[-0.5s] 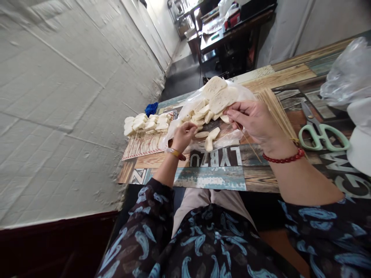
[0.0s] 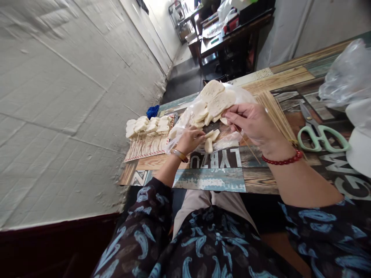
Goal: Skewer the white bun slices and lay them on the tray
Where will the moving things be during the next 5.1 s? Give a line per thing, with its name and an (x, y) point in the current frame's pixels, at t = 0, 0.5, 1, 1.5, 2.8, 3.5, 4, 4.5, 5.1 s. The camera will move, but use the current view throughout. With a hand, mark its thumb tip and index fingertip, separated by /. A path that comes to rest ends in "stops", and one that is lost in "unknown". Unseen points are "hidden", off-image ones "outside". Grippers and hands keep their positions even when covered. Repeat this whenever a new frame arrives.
bamboo skewer with white bun slices: (220, 103) (221, 102) (220, 105) (218, 107) (205, 134) stops
white bun slice: hidden hidden (192, 129) (199, 122) (184, 121) (186, 122) stops
left hand: (203, 134)/(203, 136) (200, 126)/(196, 123) (195, 123)/(193, 125) (194, 121)/(197, 122) (180, 117)/(184, 118) (183, 118)/(186, 118) stops
right hand: (221, 114)/(223, 119) (220, 114)/(223, 120) (219, 116)/(222, 120) (219, 119)/(222, 122) (208, 141)/(211, 146) stops

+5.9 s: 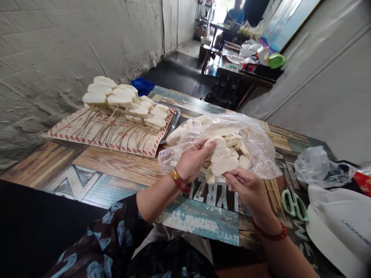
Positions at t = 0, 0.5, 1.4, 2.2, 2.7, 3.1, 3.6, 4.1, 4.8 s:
bamboo skewer with white bun slices: (224, 164) (229, 168) (231, 172) (230, 171) (229, 171) (228, 169) (227, 161) stops
white bun slice: (215, 143) (219, 148) (212, 148) (213, 150) (212, 148) (217, 149) (222, 141) (230, 146) (227, 142)
left hand: (221, 142)/(222, 143) (228, 151)/(232, 150) (226, 151)/(232, 146) (226, 152)/(232, 149) (226, 150)/(230, 147) (227, 149)/(228, 147) (213, 134)/(216, 136) (229, 156)/(224, 146) (215, 138)/(218, 143)
right hand: (223, 174)/(223, 182) (230, 177)/(229, 188) (230, 182)/(231, 188) (229, 182)/(231, 184) (228, 180)/(231, 182) (228, 178)/(237, 178) (225, 177)/(223, 178) (221, 179)/(218, 180) (215, 180)/(215, 186)

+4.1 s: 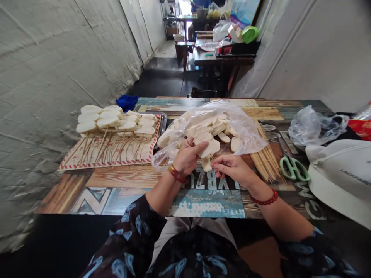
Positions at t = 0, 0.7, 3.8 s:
bamboo skewer with white bun slices: (209, 148) (205, 150) (107, 122)
white bun slice: (201, 134) (196, 133) (112, 109)
left hand: (211, 143)/(209, 135) (198, 131)/(205, 134) unknown
right hand: (212, 165)/(212, 167) (208, 168)/(211, 173) (109, 178)/(115, 186)

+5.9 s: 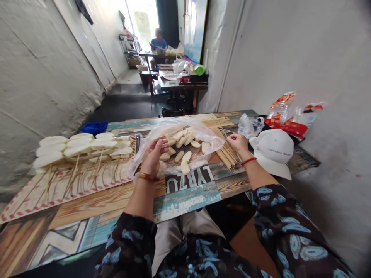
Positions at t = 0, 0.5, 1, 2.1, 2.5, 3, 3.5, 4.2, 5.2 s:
thin bamboo skewer: (228, 139) (211, 137) (183, 117) (192, 120) (191, 140) (190, 142) (197, 141) (199, 136) (194, 150)
white bun slice: hidden hidden hidden hidden hidden hidden hidden (177, 138) (173, 149)
left hand: (163, 139)/(163, 139) (165, 141)/(166, 139) (157, 137)/(155, 132) (160, 163)/(159, 149) (166, 169)/(166, 174) (161, 172)/(161, 165) (164, 152)/(156, 153) (178, 142)/(174, 138) (168, 144)/(172, 143)
right hand: (228, 139)/(227, 141) (208, 136)/(207, 136) (184, 124)/(179, 118) (192, 134)/(187, 132) (192, 147)/(186, 146) (194, 146)/(186, 149) (198, 147)/(191, 143) (201, 141)/(192, 139) (191, 154)/(193, 155)

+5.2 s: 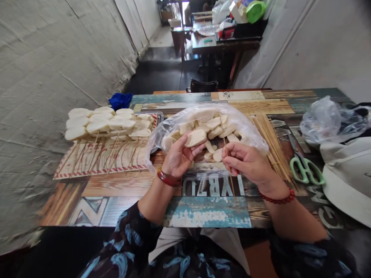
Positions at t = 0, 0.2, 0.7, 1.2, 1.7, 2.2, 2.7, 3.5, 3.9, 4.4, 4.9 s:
thin bamboo skewer: (226, 151) (221, 150) (211, 163) (205, 175) (209, 171) (212, 177) (213, 177) (214, 177) (212, 173) (212, 168) (217, 176)
white bun slice: (196, 138) (196, 136) (191, 137) (192, 140) (188, 137) (189, 137) (191, 137) (191, 136) (192, 137) (193, 140) (194, 160)
left hand: (189, 131)/(195, 130) (192, 134)/(195, 130) (189, 135)/(191, 131) (191, 137)/(189, 135) (187, 134)/(188, 129) (186, 132)/(187, 130) (186, 132)/(187, 130) (187, 132)/(187, 132) (191, 133)/(191, 132) (192, 139)/(196, 133) (191, 159)/(198, 141)
right hand: (221, 157)/(224, 157) (214, 160)/(220, 162) (209, 176)/(201, 162) (195, 178)/(200, 182) (203, 171)/(201, 176) (205, 170)/(198, 171) (205, 170)/(199, 170) (205, 170)/(199, 170) (205, 168)/(200, 169) (206, 168)/(202, 172) (214, 174)/(207, 182)

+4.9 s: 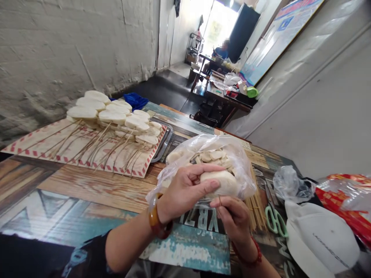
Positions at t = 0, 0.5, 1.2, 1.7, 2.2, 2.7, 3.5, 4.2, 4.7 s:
thin bamboo skewer: (221, 205) (225, 207) (223, 205) (215, 204) (227, 191) (227, 185) (227, 182) (222, 201) (211, 205)
white bun slice: (220, 184) (223, 188) (223, 187) (213, 176) (223, 167) (222, 166) (224, 164) (216, 174) (202, 179)
white bun slice: hidden hidden hidden hidden (189, 182) (197, 170) (205, 168) (201, 160) (200, 159)
left hand: (222, 182)/(225, 169) (226, 187)/(231, 180) (228, 187)/(229, 180) (216, 170)/(214, 169) (196, 148)/(194, 149) (194, 172)/(196, 168) (206, 172)/(201, 170) (202, 158)/(198, 152) (199, 155)/(199, 151)
right hand: (218, 203)/(210, 209) (222, 205)/(214, 208) (219, 198)/(215, 209) (210, 191)/(204, 198) (222, 182)/(216, 185) (224, 179)/(217, 184) (225, 178)/(217, 183) (219, 188)/(210, 193) (205, 196)/(199, 199)

